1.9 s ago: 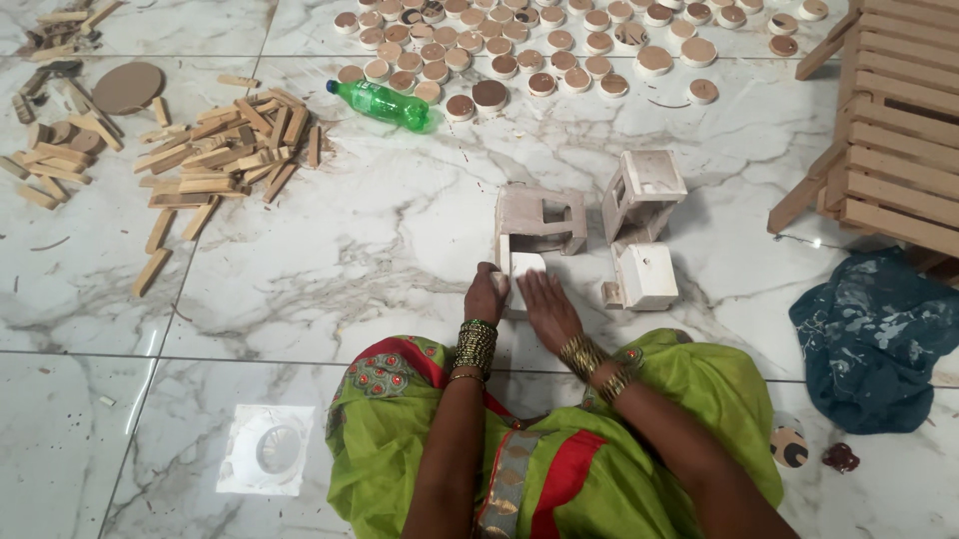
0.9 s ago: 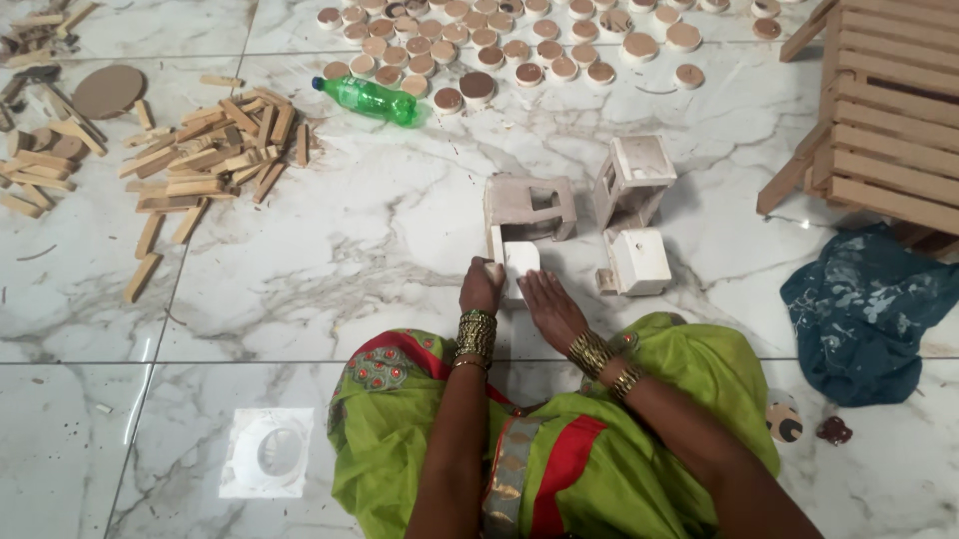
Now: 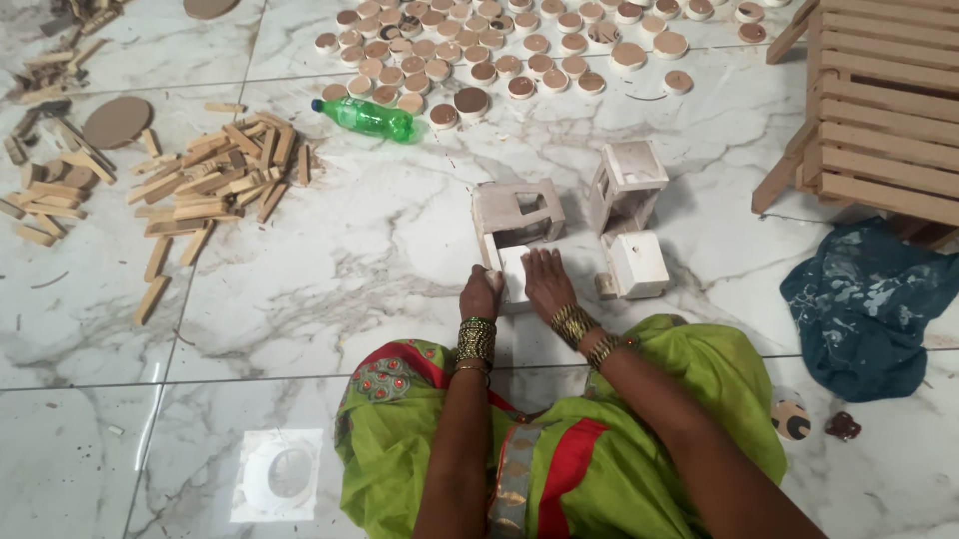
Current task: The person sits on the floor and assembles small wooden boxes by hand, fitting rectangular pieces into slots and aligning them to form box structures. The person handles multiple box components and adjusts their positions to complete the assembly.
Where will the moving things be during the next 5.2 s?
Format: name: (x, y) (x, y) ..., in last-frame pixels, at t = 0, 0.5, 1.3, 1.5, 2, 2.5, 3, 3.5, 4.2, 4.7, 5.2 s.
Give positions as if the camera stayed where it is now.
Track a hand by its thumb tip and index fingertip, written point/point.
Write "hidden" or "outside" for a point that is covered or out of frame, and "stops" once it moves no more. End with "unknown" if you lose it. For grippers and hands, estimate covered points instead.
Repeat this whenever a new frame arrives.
small piece of sandpaper: hidden hidden hidden hidden hidden hidden hidden (539, 298) (528, 267) (528, 282) (530, 297)
left hand: (503, 261)/(485, 264) (504, 265)/(486, 266) (504, 262)/(485, 262) (503, 262)/(487, 264) (503, 262)/(485, 265) (503, 263)/(484, 266) (503, 264)/(484, 265) (518, 258)/(490, 253) (484, 265)/(487, 264) (529, 304)/(493, 261) (543, 301)/(498, 245)
right hand: (530, 280)/(526, 247) (522, 276)/(518, 244) (528, 284)/(523, 248) (524, 299)/(513, 261) (514, 281)/(504, 246) (513, 283)/(499, 250) (512, 259)/(506, 231) (551, 309)/(526, 283) (550, 285)/(521, 255) (540, 304)/(518, 271) (538, 313)/(517, 280)

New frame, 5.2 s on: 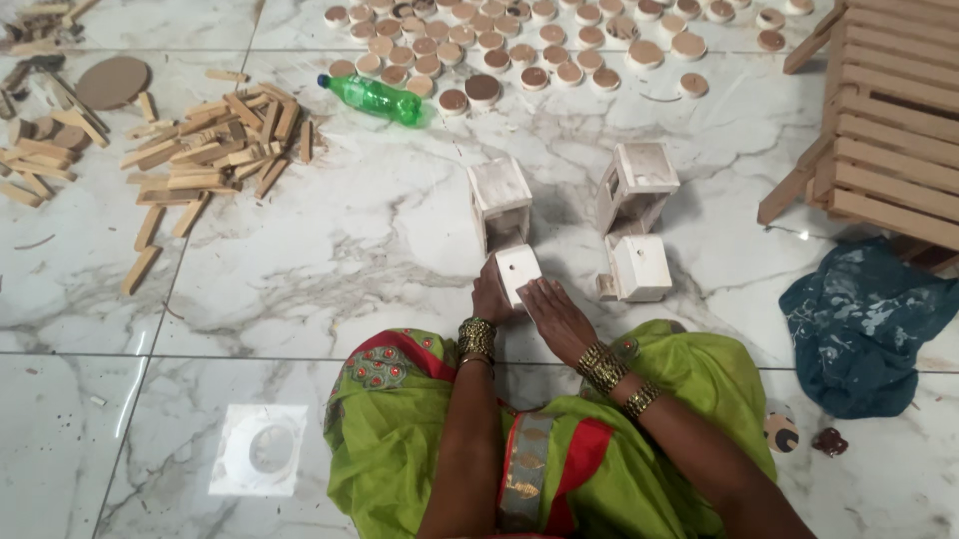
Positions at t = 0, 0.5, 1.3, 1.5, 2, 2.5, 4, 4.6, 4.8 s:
small piece of sandpaper: (529, 290) (526, 295) (521, 286) (521, 285) (523, 281) (524, 277) (520, 276) (523, 264) (545, 297)
right hand: (536, 308)/(518, 272) (525, 308)/(509, 275) (527, 297)/(502, 264) (518, 284)/(504, 254) (530, 316)/(518, 283) (532, 307)/(511, 282) (529, 313)/(507, 274) (543, 284)/(514, 257) (551, 305)/(524, 281)

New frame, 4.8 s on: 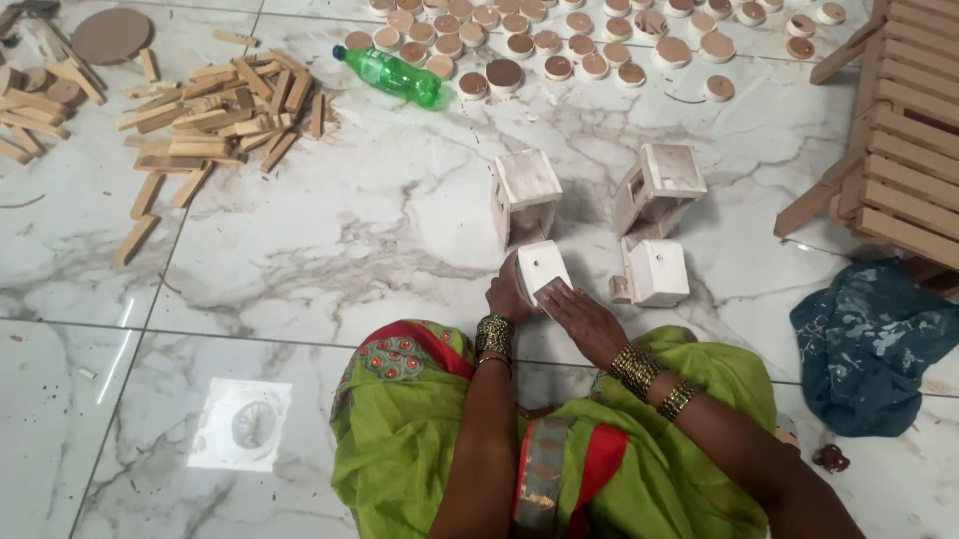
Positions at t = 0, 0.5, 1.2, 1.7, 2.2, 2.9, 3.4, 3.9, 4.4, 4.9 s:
white wooden toy truck: (532, 234) (531, 228) (517, 225) (506, 235) (511, 235) (516, 233) (521, 230) (509, 230) (478, 237) (508, 238)
small piece of sandpaper: (550, 290) (548, 284) (546, 276) (538, 275) (541, 270) (524, 274) (552, 247) (569, 269) (513, 287) (526, 274)
left hand: (559, 291)/(521, 234) (550, 293)/(518, 227) (529, 240)/(533, 222) (515, 253)/(522, 235) (518, 254)/(524, 237) (445, 238)/(452, 217) (493, 233)/(494, 210) (542, 254)/(529, 238) (492, 242)/(466, 236) (495, 239)/(504, 228)
right hand: (555, 299)/(529, 273) (563, 296)/(532, 268) (547, 283)/(542, 247) (535, 284)/(526, 252) (533, 288)/(519, 259) (541, 292)/(516, 259) (554, 276)/(549, 235) (561, 288)/(564, 240) (505, 306)/(499, 261) (530, 292)/(522, 256)

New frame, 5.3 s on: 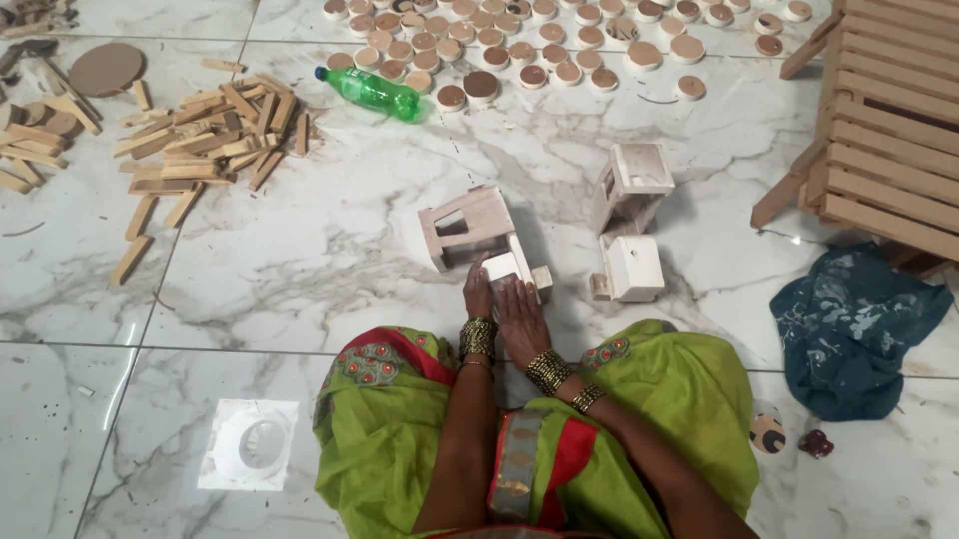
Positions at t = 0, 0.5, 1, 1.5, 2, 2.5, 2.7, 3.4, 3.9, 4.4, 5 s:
white wooden toy truck: (487, 247) (490, 246) (526, 278) (533, 278) (535, 285) (533, 280) (533, 278) (505, 277) (503, 281) (498, 276) (496, 274)
small piece of sandpaper: (505, 284) (512, 274) (568, 269) (571, 274) (567, 274) (560, 270) (567, 268) (539, 273) (543, 278) (508, 267) (515, 269)
left hand: (480, 248)/(488, 232) (495, 244)/(499, 236) (574, 299)/(548, 264) (532, 271)/(514, 243) (532, 274)/(516, 251) (531, 272)/(512, 246) (531, 273)/(512, 248) (504, 266)/(493, 227) (491, 282)/(494, 235) (494, 273)/(496, 230) (495, 272)/(495, 227)
right hand: (506, 317)/(500, 277) (516, 294)/(512, 262) (565, 294)/(559, 258) (571, 305)/(569, 261) (556, 304)/(558, 263) (544, 292)/(536, 263) (552, 289)/(556, 258) (561, 284)/(546, 261) (556, 291)/(537, 270) (529, 282)/(512, 265) (543, 285)/(524, 264)

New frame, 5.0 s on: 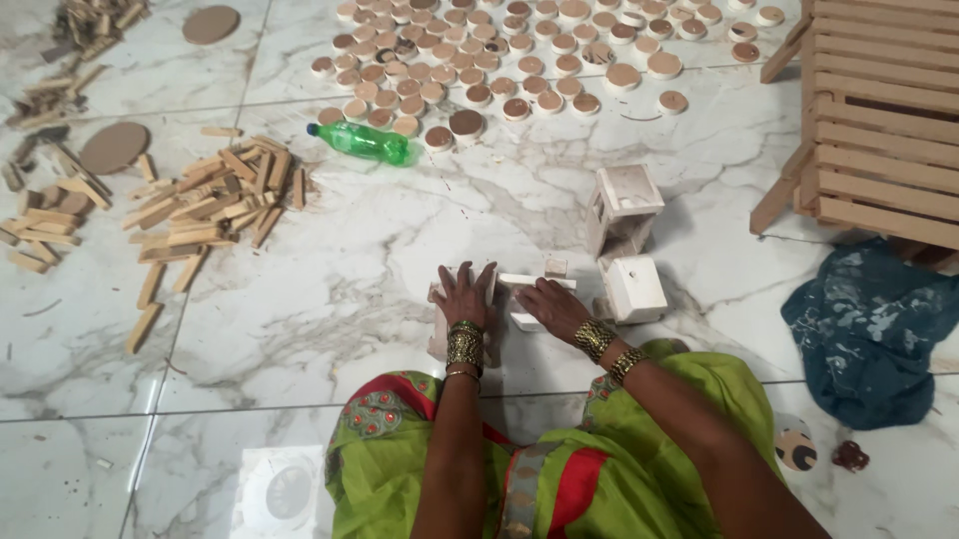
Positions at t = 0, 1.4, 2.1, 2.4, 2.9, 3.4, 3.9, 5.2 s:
small piece of sandpaper: (518, 296) (522, 295) (521, 312) (520, 307) (543, 312) (506, 287) (507, 285) (571, 286)
right hand: (548, 309)/(527, 290) (542, 311)/(522, 297) (536, 314)/(508, 304) (533, 310)/(508, 300) (556, 316)/(533, 305) (516, 299)/(508, 272) (519, 302)/(515, 278) (571, 294)/(553, 273)

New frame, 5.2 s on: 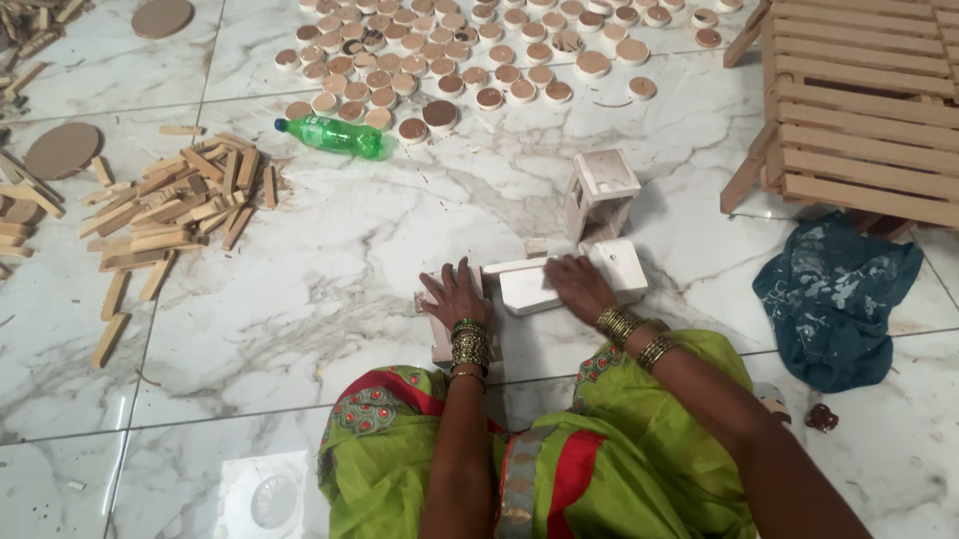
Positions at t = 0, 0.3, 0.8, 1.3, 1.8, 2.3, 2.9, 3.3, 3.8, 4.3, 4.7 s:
small piece of sandpaper: (550, 275) (532, 282) (503, 292) (544, 283) (505, 288) (565, 292) (507, 287) (523, 287) (543, 286) (519, 288) hidden
right hand: (550, 283)/(531, 263) (500, 281)/(479, 266) (513, 298)/(492, 271) (557, 285)/(539, 258) (508, 299)/(490, 289) (577, 295)/(554, 285) (512, 298)/(501, 279) (571, 290)/(574, 280) (543, 296)/(533, 272) (535, 294)/(527, 268) (535, 298)/(532, 289)

